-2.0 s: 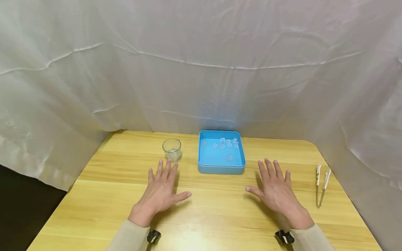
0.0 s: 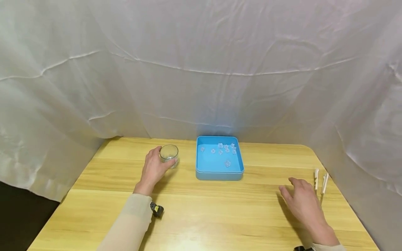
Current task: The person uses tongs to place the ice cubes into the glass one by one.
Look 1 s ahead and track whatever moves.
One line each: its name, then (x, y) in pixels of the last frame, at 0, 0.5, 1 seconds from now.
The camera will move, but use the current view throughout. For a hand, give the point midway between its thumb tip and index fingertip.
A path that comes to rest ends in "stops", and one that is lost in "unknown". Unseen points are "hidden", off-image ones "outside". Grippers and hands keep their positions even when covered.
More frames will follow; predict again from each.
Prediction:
right hand: (286, 183) (298, 185) (311, 187)

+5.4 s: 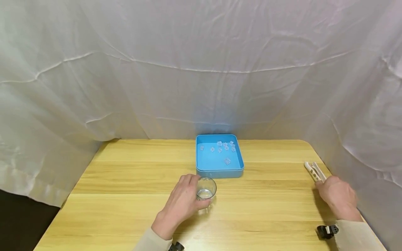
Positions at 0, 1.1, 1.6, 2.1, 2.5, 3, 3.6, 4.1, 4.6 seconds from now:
white-tipped tongs: (317, 175) (305, 165) (281, 155) (257, 155) (246, 159) (242, 163) (238, 164) stops
right hand: (324, 185) (314, 176) (290, 164) (264, 163) (256, 167) (251, 170) (248, 170) stops

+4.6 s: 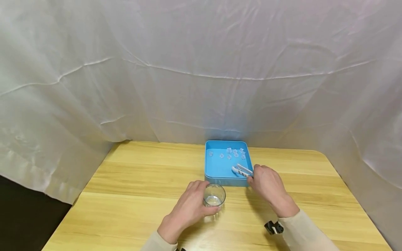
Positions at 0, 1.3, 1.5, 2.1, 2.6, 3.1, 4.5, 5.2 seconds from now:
white-tipped tongs: (244, 172) (248, 171) (247, 173) (240, 183) (237, 191) (235, 193) (235, 197) (235, 196)
small clear ice cube: (236, 168) (235, 164) (233, 164) (220, 176) (215, 186) (215, 189) (215, 201) (215, 201)
right hand: (255, 179) (256, 179) (256, 181) (250, 190) (247, 197) (248, 198) stops

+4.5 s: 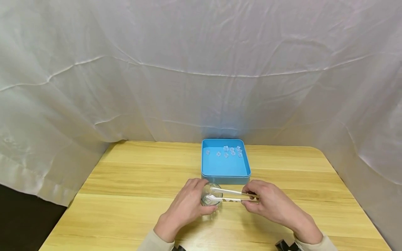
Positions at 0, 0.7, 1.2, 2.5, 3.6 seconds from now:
white-tipped tongs: (231, 196) (231, 195) (233, 192) (241, 158) (237, 155)
right hand: (244, 199) (245, 199) (246, 197) (252, 165) (247, 162)

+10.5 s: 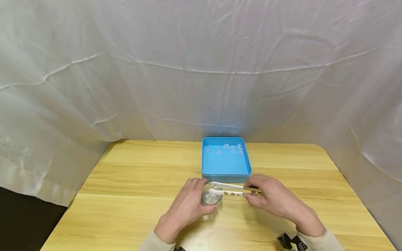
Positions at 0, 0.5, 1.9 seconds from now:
white-tipped tongs: (234, 190) (235, 177) (231, 153)
right hand: (245, 193) (246, 184) (240, 159)

